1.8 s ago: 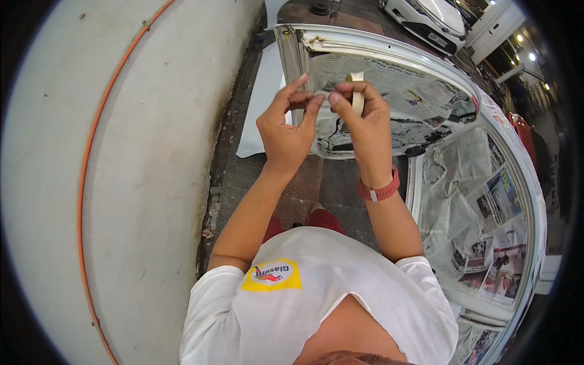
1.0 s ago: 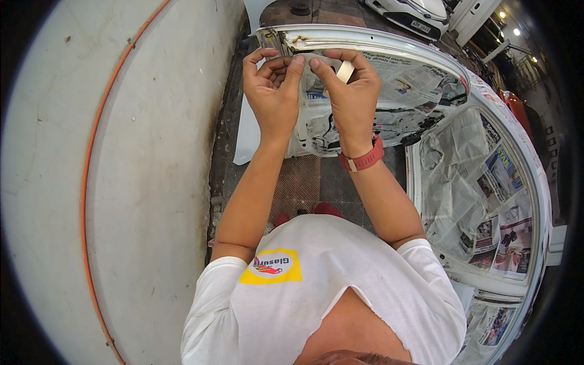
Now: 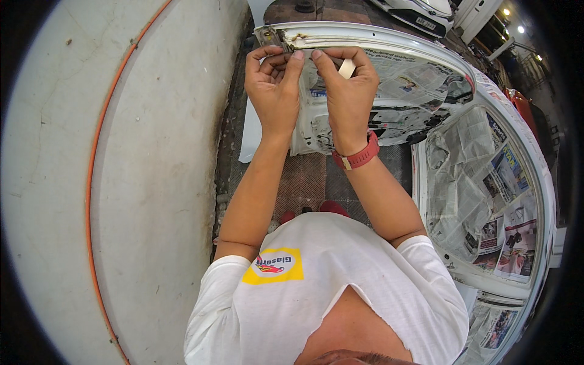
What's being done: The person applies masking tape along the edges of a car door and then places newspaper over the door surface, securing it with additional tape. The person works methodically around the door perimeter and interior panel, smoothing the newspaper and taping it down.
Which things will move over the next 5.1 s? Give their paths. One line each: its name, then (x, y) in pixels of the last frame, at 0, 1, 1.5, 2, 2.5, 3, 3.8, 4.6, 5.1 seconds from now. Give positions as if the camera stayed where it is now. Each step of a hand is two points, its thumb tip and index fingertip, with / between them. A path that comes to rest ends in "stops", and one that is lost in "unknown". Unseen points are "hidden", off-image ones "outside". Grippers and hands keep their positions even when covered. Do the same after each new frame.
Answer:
masking tape roll: (347, 68) (339, 68) (335, 67) (331, 74) (320, 76) (302, 63) (301, 61) (318, 110) (306, 137)
masking tape strip: (308, 54) (299, 51) (297, 51) (292, 53) (273, 51) (261, 45) (264, 41) hidden hidden
left hand: (299, 53)/(278, 48) (294, 52)/(261, 19) (293, 54)/(257, 22) (281, 50)/(243, 23) (253, 41)/(213, 22) (249, 34)/(214, 18) (274, 45)/(228, 15) (275, 53)/(244, 15) (300, 145)/(295, 119)
right hand: (317, 52)/(324, 55) (311, 54)/(315, 53) (306, 52)/(310, 50) (312, 61)/(313, 55) (306, 63)/(310, 65) (286, 52)/(289, 48) (281, 42)/(289, 44) (307, 112)/(314, 97) (297, 153)/(315, 109)

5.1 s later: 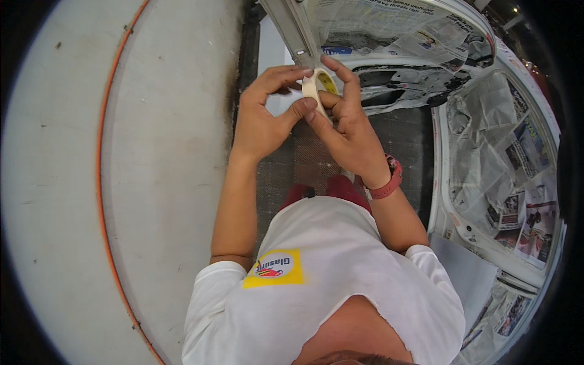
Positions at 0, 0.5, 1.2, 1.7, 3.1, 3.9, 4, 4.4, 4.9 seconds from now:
masking tape roll: (320, 92) (294, 128) (347, 68) (340, 33) (329, 25) (329, 24) (326, 28) (339, 29) (315, 44)
masking tape strip: hidden hidden (322, 84) (304, 16) (299, 11) (298, 11) (295, 12) (309, 7) (313, 22)
left hand: (314, 101)/(306, 74) (274, 103)/(269, 103) (329, 77)/(320, 74) outside outside outside outside outside (291, 30)/(284, 1)
right hand: (311, 111)/(327, 61) (298, 125)/(297, 123) (318, 83)/(322, 80) (302, 24)/(304, 26) (300, 5)/(299, 8) (298, 6)/(298, 5) (295, 10)/(297, 10) (306, 13)/(309, 15) (317, 21)/(320, 18)

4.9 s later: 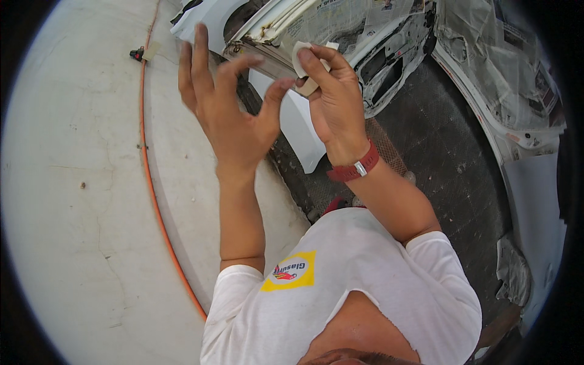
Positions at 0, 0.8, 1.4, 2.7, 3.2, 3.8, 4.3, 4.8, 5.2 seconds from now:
masking tape roll: (315, 75) (346, 61) (310, 71) (310, 73) (309, 61) (307, 58) (305, 55) (316, 58) (315, 69)
masking tape strip: (299, 57) (300, 100) (279, 52) (277, 53) (265, 47) (263, 45) (262, 42) (264, 49) (257, 58)
left hand: (289, 76)/(265, 55) (279, 100)/(284, 103) (266, 59)/(239, 20) (267, 48)/(241, 26) (257, 46)/(230, 27) (257, 46)/(229, 28) (257, 47)/(230, 28) (257, 54)/(221, 28) (235, 60)/(204, 36)
right hand: (303, 54)/(301, 49) (310, 107)/(309, 96) (279, 59)/(278, 59) (276, 64)/(276, 59) (277, 52)/(278, 56) (274, 47)/(275, 53) (274, 45)/(274, 50) (271, 62)/(275, 63) (275, 70)/(277, 71)

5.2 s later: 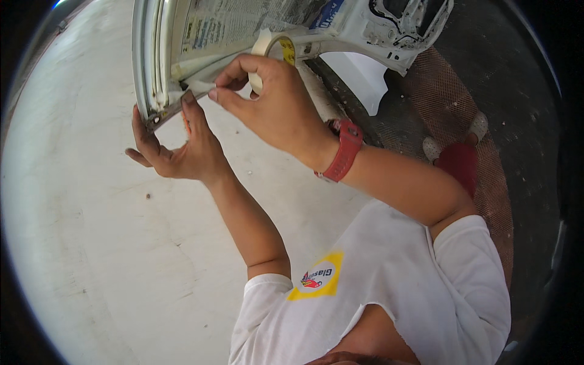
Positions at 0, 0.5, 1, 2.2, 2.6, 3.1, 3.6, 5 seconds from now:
masking tape roll: (273, 57) (236, 18) (244, 24) (235, 26) (248, 39) (243, 29) (244, 27) (310, 131)
masking tape strip: (198, 88) (184, 96) (191, 100) (180, 95) (186, 98) (180, 95) (185, 91) hidden
left hand: (186, 94)/(139, 107) (189, 112)/(135, 125) (184, 118)/(138, 127) (181, 112)/(138, 123) (186, 108)/(139, 120) (187, 106)/(139, 114) (176, 94)/(145, 104) (270, 159)/(267, 173)
right hand: (217, 95)/(224, 90) (196, 80)/(203, 76) (205, 83)/(209, 81) (195, 80)/(190, 72) (202, 94)/(192, 84) (199, 91)/(196, 88) (198, 92)/(200, 87) (304, 148)/(295, 141)

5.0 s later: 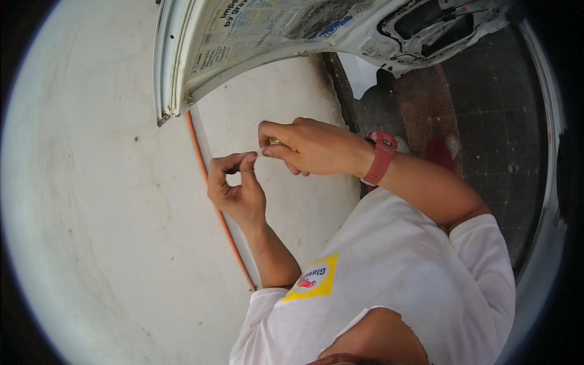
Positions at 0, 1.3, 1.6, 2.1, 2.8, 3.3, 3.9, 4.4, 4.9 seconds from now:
masking tape roll: (276, 141) (243, 69) (245, 63) (246, 64) (248, 65) (250, 71) (248, 93) (431, 142) (492, 218)
white car door: (342, 29) (342, 29) (342, 29) (342, 29) (342, 29) (342, 29) (342, 29) (342, 29) (351, 14)
masking tape strip: (259, 152) (199, 98) (199, 91) (193, 92) (192, 95) (191, 103) hidden hidden hidden
left hand: (245, 153)/(241, 161) (201, 112)/(153, 108) (202, 106)/(156, 103) (192, 106)/(157, 104) (191, 107)/(155, 105) (190, 109)/(156, 104) (189, 105)/(157, 103) (193, 111)/(164, 115) (375, 67)/(340, 44)
right hand: (268, 154)/(265, 145) (198, 105)/(202, 99) (196, 100)/(201, 91) (190, 97)/(191, 91) (191, 90)/(199, 85) (207, 104)/(198, 98) (217, 126)/(197, 110) (427, 149)/(429, 126) (495, 211)/(509, 204)

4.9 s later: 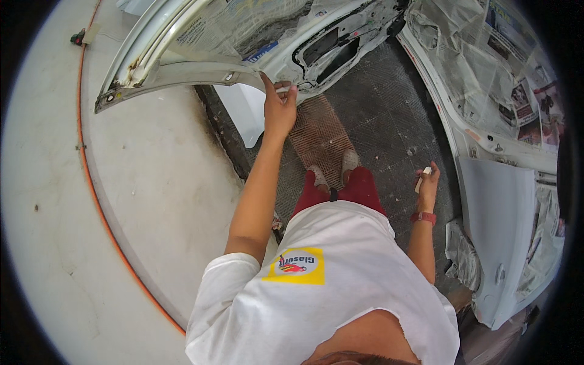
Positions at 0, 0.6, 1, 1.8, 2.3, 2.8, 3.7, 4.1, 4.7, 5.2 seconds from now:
masking tape roll: (423, 179) (415, 189) (442, 171) (423, 72) (412, 39) (404, 28) outside outside outside outside
white car door: (269, 46) (284, 33) (300, 25) (319, 13) stops
newspaper sheet: (233, 29) (233, 29) (233, 29) (233, 29) (233, 29) (276, 8) outside outside outside outside
masking tape strip: hidden hidden hidden (412, 58) (400, 33) (395, 27) outside outside outside outside
left hand: (294, 88)/(258, 74) (274, 69)/(245, 69) (272, 68)/(249, 68) (407, 45)/(403, 45) (399, 26)/(393, 28) (383, 7)/outside outside outside outside outside
right hand: (423, 172)/(431, 161) (413, 186)/(420, 176) (438, 170)/(442, 161) (421, 69)/(414, 67) (404, 38)/(401, 38) (398, 26)/(398, 29) outside outside outside outside

